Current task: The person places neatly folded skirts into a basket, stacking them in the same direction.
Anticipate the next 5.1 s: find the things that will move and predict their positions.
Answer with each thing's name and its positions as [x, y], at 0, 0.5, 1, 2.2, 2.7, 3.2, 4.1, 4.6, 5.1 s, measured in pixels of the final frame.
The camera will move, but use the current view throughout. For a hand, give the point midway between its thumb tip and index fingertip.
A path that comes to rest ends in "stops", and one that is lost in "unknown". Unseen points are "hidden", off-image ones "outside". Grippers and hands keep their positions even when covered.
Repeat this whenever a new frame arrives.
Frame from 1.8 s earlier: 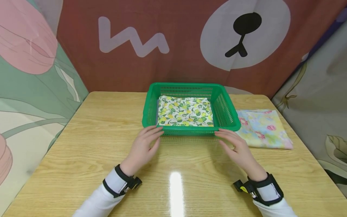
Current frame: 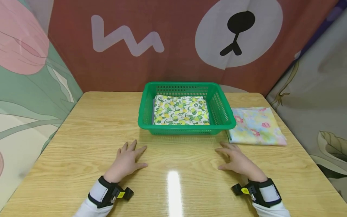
folded pastel floral skirt: [254, 126] [254, 126] [254, 126] [254, 126] [255, 129] [259, 137] [259, 151] [255, 159] [242, 165]
right hand: [218, 159] [218, 159] [230, 142] [247, 129] [249, 134] [255, 141] [253, 152] [247, 157] [233, 164]

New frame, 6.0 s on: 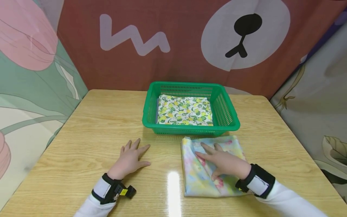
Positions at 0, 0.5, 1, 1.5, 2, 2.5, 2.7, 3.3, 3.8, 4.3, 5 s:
folded pastel floral skirt: [215, 166] [202, 166] [193, 164] [188, 164] stops
right hand: [205, 167] [193, 165] [183, 165] [178, 164] [184, 158] [217, 150] [224, 147] [224, 146] [218, 150] [212, 154] [208, 152]

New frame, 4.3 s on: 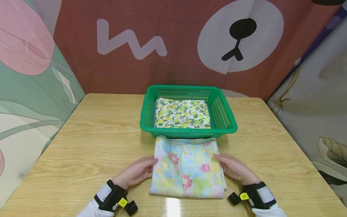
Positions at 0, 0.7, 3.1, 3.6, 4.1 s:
folded pastel floral skirt: [187, 167] [188, 167] [188, 165] [189, 167] [184, 144]
left hand: [162, 159] [169, 157] [162, 149] [161, 148] [154, 135]

